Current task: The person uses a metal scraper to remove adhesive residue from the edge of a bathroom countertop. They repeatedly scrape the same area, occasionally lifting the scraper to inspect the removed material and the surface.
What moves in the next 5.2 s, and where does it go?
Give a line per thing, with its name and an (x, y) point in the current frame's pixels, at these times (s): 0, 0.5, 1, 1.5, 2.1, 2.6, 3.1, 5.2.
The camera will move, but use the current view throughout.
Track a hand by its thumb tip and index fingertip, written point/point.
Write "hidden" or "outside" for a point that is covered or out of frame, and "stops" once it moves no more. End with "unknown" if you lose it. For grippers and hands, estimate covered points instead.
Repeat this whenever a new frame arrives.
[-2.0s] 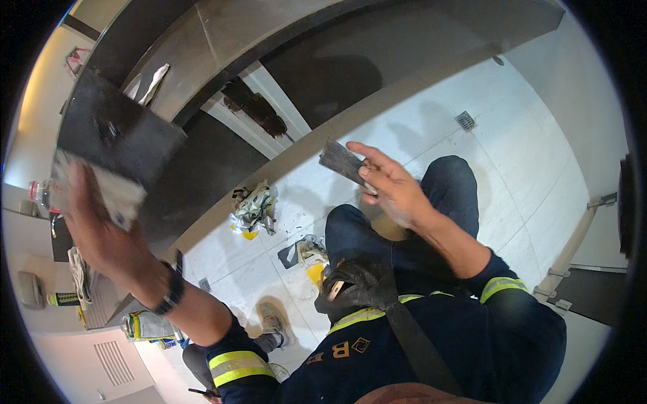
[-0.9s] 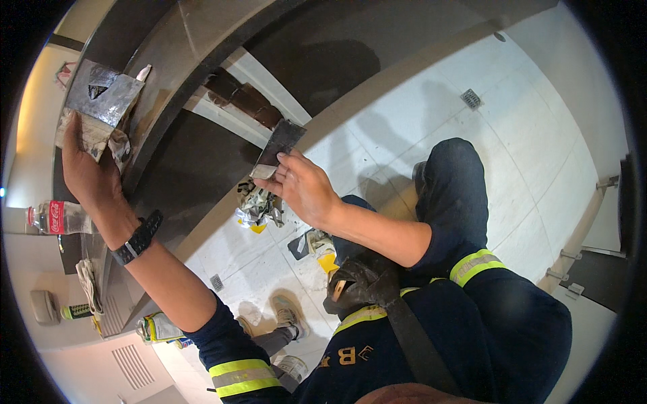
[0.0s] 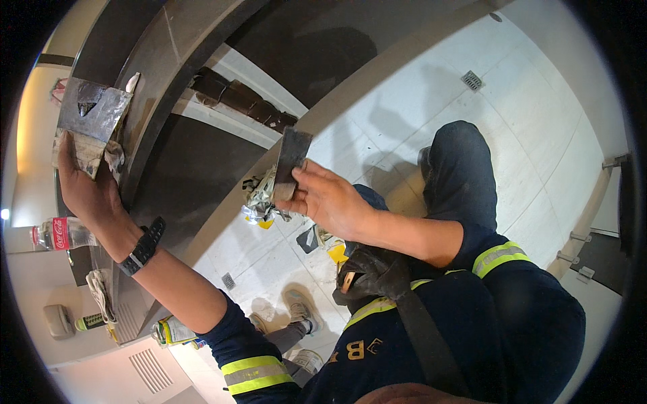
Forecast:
wide metal scraper with wooden grip: (89, 123) (90, 122) (88, 123) (96, 115) (102, 78) (101, 112) (94, 118) hidden
narrow metal scraper with wooden grip: (290, 162) (289, 145) (271, 149) (277, 159) (290, 116) (256, 105) (225, 109) (299, 147)
left hand: (69, 147)/(70, 128) (68, 141)/(72, 127) (67, 143)/(68, 130) (87, 136)/(76, 121) (110, 77)/(109, 74) (73, 132)/(81, 112) (93, 139)/(70, 123) unknown
right hand: (297, 171)/(282, 169) (296, 153)/(282, 154) (276, 155)/(264, 163) (301, 162)/(285, 153) (319, 136)/(296, 109) (274, 123)/(254, 97) (248, 118)/(230, 94) (310, 150)/(299, 135)

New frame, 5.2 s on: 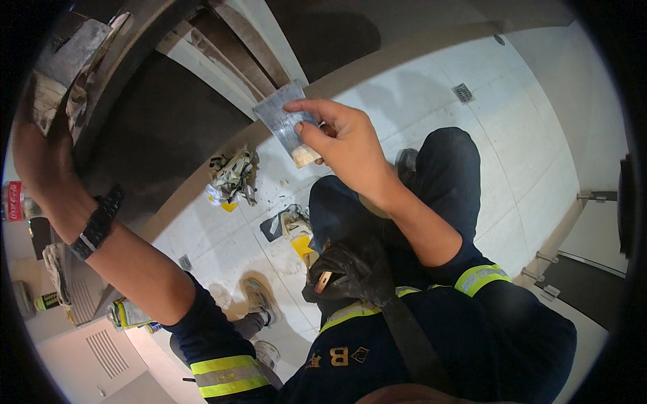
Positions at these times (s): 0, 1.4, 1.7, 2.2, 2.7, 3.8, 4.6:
wide metal scraper with wooden grip: hidden (339, 162) (95, 162) (50, 91) (52, 89) (59, 81) (65, 72)
narrow metal scraper with wooden grip: (290, 123) hidden (348, 134) (276, 150) (276, 109) (239, 93) (221, 126)
right hand: (301, 129)/(291, 111) (360, 117)/(348, 114) (358, 147)/(346, 131) (272, 172)/(268, 164) (277, 131)/(271, 125) (241, 128)/(229, 120) (234, 143)/(214, 136)

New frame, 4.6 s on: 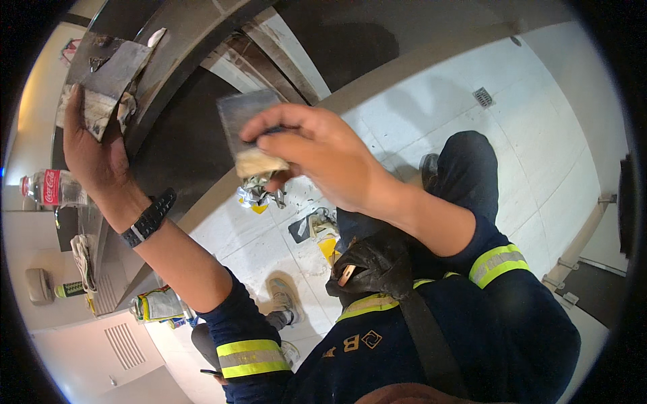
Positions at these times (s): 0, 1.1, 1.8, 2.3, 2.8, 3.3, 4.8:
wide metal scraper with wooden grip: (103, 81) (209, 167) (98, 84) (100, 88) (92, 91) (95, 89) (97, 89)
narrow metal scraper with wooden grip: (253, 131) (327, 113) (267, 64) (268, 64) (268, 73) (272, 76) (286, 94)
left hand: (77, 96)/(83, 81) (159, 176)/(163, 154) (69, 113)/(74, 90) (88, 113)/(74, 92) (90, 110)/(73, 92) (75, 113)/(72, 91) (99, 112)/(74, 95)
right hand: (264, 145)/(246, 140) (357, 118)/(313, 108) (294, 75)/(272, 52) (294, 68)/(273, 44) (298, 66)/(273, 38) (296, 80)/(278, 61) (305, 95)/(285, 78)

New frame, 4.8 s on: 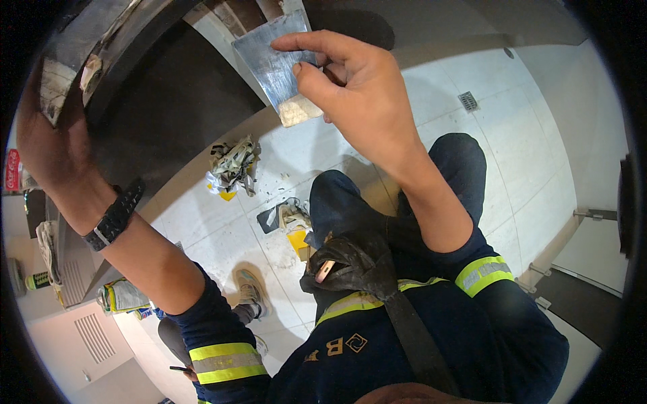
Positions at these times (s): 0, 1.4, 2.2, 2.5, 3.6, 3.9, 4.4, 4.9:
wide metal scraper with wooden grip: (71, 50) (305, 167) (50, 77) (65, 38) (74, 40) (75, 40) (67, 45) (69, 43)
narrow metal scraper with wooden grip: (281, 67) (408, 128) (301, 80) (247, 60) (279, 19) (277, 16) (301, 54) (319, 98)
right hand: (303, 70)/(282, 49) (416, 121)/(395, 103) (324, 103)/(302, 78) (271, 77)/(250, 54) (274, 66)/(259, 5) (271, 63)/(256, 4) (296, 96)/(286, 48) (315, 131)/(308, 94)

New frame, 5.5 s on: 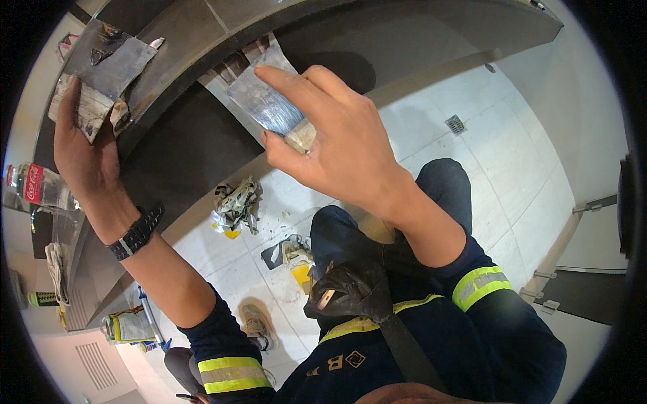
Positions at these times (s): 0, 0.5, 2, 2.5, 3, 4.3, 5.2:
wide metal scraper with wooden grip: (101, 77) (100, 79) (312, 188) (47, 121) (87, 67) (90, 67) (99, 82)
narrow metal scraper with wooden grip: (271, 99) (264, 90) hidden (316, 192) (294, 171) (268, 192) (284, 111)
left hand: (69, 97)/(80, 73) (70, 99)/(74, 78) (279, 194)/(292, 169) (28, 155)/(24, 133) (66, 82)/(73, 68) (75, 85)/(72, 71) (89, 86)/(84, 74)
right hand: (280, 137)/(270, 76) (268, 120)/(270, 59) (382, 213)/(341, 171) (321, 195)/(313, 183) (299, 174)/(284, 168) (278, 191)/(264, 192) (299, 131)/(282, 102)

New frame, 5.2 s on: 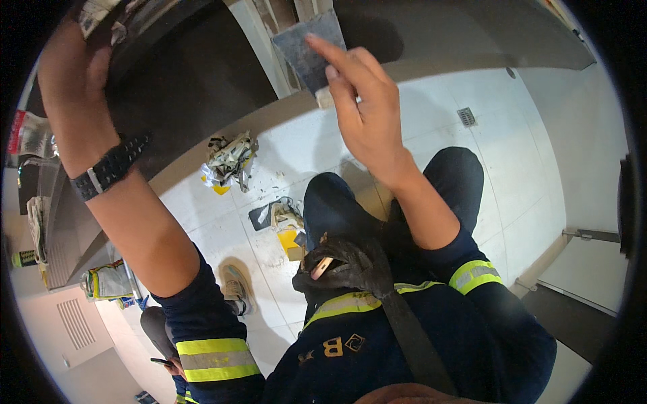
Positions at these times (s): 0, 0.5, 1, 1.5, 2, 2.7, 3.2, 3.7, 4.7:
wide metal scraper with wooden grip: (99, 10) (104, 1) outside (214, 55) (120, 33) outside (95, 0) hidden outside
narrow metal scraper with wooden grip: (313, 57) (318, 86) (341, 132) (462, 55) (405, 99) (282, 119) (281, 109) (278, 108) (267, 114)
right hand: (325, 82)/(314, 45) (318, 124)/(312, 72) (344, 158)/(345, 119) (506, 136)/(477, 69) (430, 144)/(402, 98) (294, 119)/(271, 116) (297, 108)/(270, 103) (296, 104)/(269, 103) (280, 114)/(259, 112)

